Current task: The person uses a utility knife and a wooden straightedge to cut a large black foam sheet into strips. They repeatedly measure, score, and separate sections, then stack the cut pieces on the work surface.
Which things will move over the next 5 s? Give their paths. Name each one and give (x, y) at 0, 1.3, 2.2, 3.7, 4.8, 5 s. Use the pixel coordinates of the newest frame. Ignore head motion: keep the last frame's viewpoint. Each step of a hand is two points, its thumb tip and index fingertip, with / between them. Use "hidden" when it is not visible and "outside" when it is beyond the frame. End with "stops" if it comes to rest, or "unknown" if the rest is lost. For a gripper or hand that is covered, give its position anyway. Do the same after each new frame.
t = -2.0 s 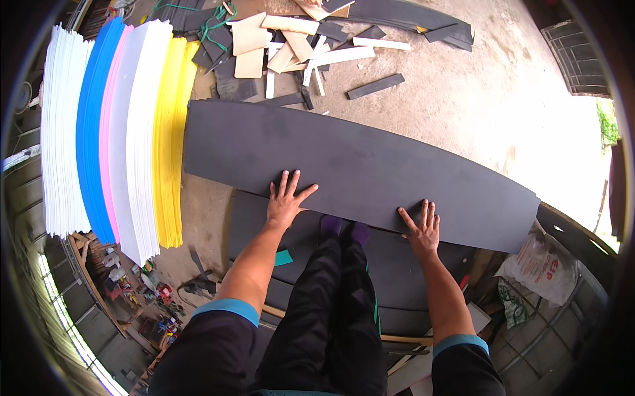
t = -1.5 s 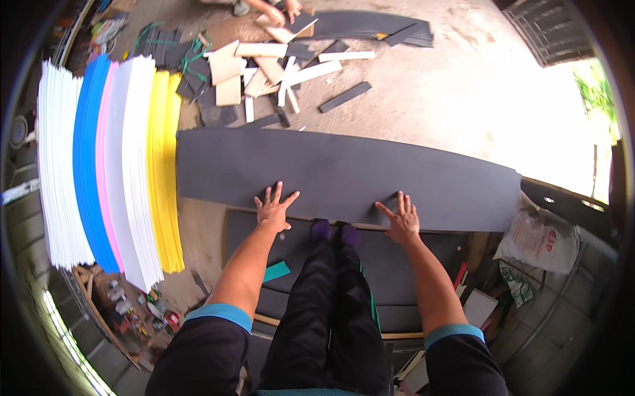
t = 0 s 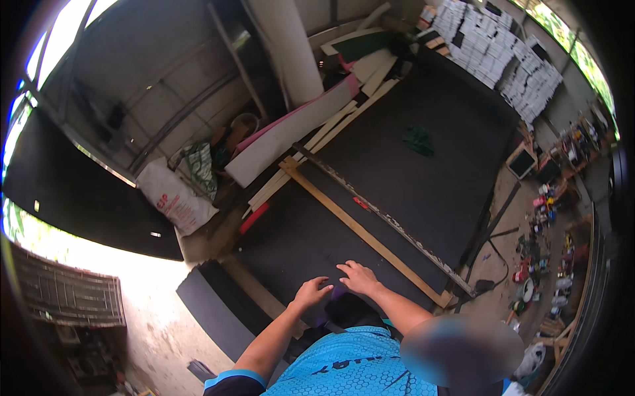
large black foam sheet: (427, 158) (427, 158) (386, 196) (378, 196) (383, 230) (383, 233)
left hand: (332, 286)/(326, 278) (324, 244)/(325, 235) (334, 219)/(346, 211) (334, 221)/(329, 208) (324, 246)/(338, 242) (325, 249)/(339, 245)
right hand: (341, 280)/(339, 266) (358, 252)/(365, 243) (377, 246)/(377, 236) (393, 219)/(398, 212) (357, 271)/(360, 260) (352, 269)/(354, 259)

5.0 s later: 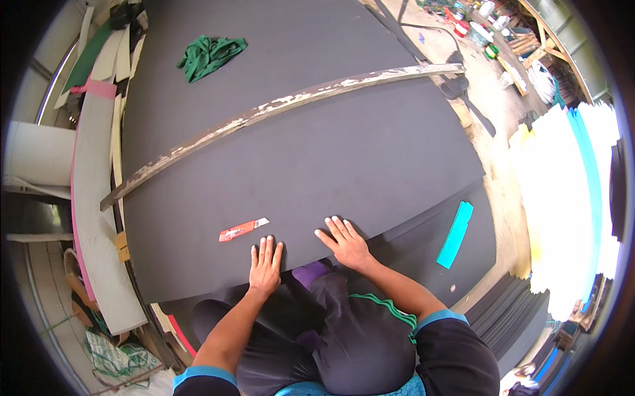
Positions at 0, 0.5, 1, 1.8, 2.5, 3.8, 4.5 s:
teal foam template: (455, 235) (455, 235) (455, 235) (449, 233) (358, 175) (142, 281) (141, 282)
large black foam sheet: (283, 134) (223, 164) (237, 150) (274, 138) stops
left hand: (272, 268)/(277, 243) (286, 268)/(291, 244) (286, 277)/(290, 248) (385, 254)/(389, 235) (333, 148)/(332, 147) (161, 303)/(164, 312) (159, 304)/(162, 314)
right hand: (332, 242)/(316, 230) (339, 246)/(320, 238) (333, 251)/(317, 241) (428, 249)/(449, 251) (377, 207)/(387, 185) (151, 259)/(140, 247) (151, 263)/(140, 249)

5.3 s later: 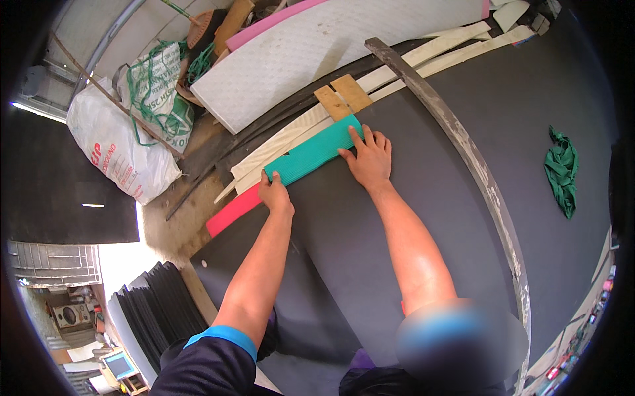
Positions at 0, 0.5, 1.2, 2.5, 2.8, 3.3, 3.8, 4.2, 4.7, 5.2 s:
teal foam template: (314, 151) (312, 151) (319, 145) (318, 148) (315, 149) (313, 150) (335, 185) (458, 277) (460, 390) (454, 384)
red utility knife: (403, 308) (403, 308) (403, 308) (374, 122) (359, 122) (392, 152) (422, 185) (494, 304) outside outside
left hand: (275, 171)/(265, 168) (274, 170)/(266, 166) (338, 129)/(326, 113) (344, 134)/(333, 119) (345, 136)/(334, 121) (344, 136)/(333, 120) (369, 171)/(360, 153) (473, 295)/(486, 279) (449, 358)/(473, 353) (475, 383)/(493, 373)
right hand: (342, 149)/(353, 127) (343, 151)/(351, 128) (369, 216)/(370, 184) (382, 138)/(377, 120) (372, 137)/(361, 116) (366, 136)/(363, 125) (423, 197)/(429, 181) (479, 298)/(475, 300) outside outside

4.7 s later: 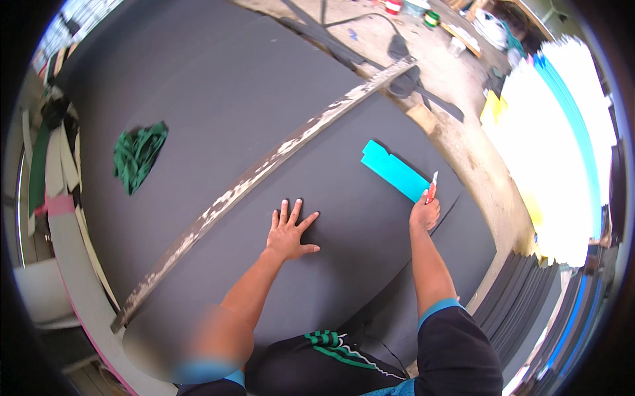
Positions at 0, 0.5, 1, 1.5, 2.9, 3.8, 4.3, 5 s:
teal foam template: (396, 172) (389, 185) (379, 200) (377, 195) (394, 175) (421, 157) (422, 157) (431, 174)
red utility knife: (432, 190) (427, 199) (411, 214) (405, 212) (431, 188) (486, 193) (470, 188) (459, 202)
left hand: (316, 254)/(313, 217) (372, 173)/(361, 145) (380, 157)/(378, 136) (377, 155)/(374, 132) (395, 149)/(393, 126) (395, 126)/(400, 133) (393, 128)/(398, 134) (414, 148)/(414, 144)
right hand: (424, 191)/(429, 200) (420, 202)/(426, 210) (405, 215)/(411, 223) (398, 214)/(409, 219) (422, 197)/(424, 208) (474, 186)/(464, 208) (457, 184)/(458, 199) (451, 200)/(453, 211)

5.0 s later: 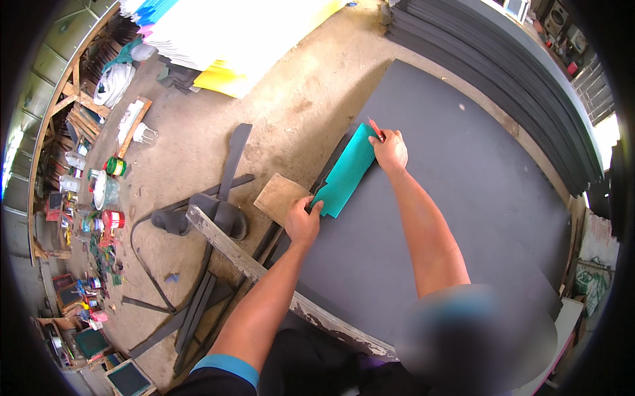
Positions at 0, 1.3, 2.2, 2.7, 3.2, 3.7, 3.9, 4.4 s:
teal foam template: (346, 171) (345, 174) (349, 173) (347, 173) (346, 171) (347, 199) (356, 195) (412, 137)
red utility knife: (377, 130) (372, 135) (322, 216) (317, 214) (323, 218) (376, 205) (379, 202) (428, 155)
left hand: (322, 202)/(311, 198) (324, 202)/(311, 194) (323, 204)/(313, 193) (323, 203)/(311, 195) (323, 201)/(314, 185) (351, 246)/(340, 227) (360, 254)/(342, 229) (371, 274)/(351, 234)
right hand: (372, 139)/(382, 134) (370, 141)/(376, 138) (340, 235)/(321, 211) (330, 229)/(317, 206) (339, 235)/(331, 212) (368, 217)/(373, 221) (368, 214)/(374, 217) (416, 155)/(416, 157)

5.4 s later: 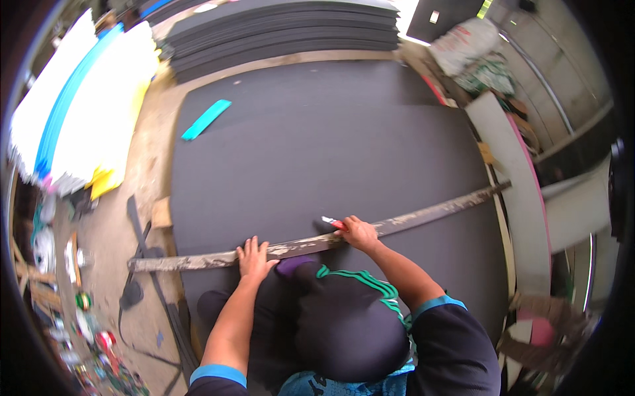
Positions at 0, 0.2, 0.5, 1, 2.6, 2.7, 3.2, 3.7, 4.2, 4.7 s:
red utility knife: (335, 224) (355, 235) (355, 235) (351, 229) (360, 223) (360, 223) (359, 218) (357, 218) (350, 219) (349, 217)
long straightedge with peeling paint: (322, 242) (338, 240) (344, 237) (346, 229) (298, 232) (297, 232) (296, 229) (309, 225) (335, 221) (336, 218)
left hand: (277, 263)/(265, 243) (272, 264)/(260, 245) (267, 261)/(256, 243) (261, 252)/(251, 231) (274, 245)/(265, 225) (274, 245)/(265, 226) (273, 242)/(265, 223) (273, 242)/(265, 221) (264, 244)/(258, 220) (263, 243)/(256, 219)
right hand: (336, 234)/(344, 225) (354, 247)/(360, 229) (363, 242)/(361, 225) (355, 238)/(359, 219) (363, 232)/(363, 212) (363, 232)/(363, 212) (363, 229)/(362, 209) (359, 226)/(362, 209) (353, 227)/(355, 209) (351, 226)/(354, 207)

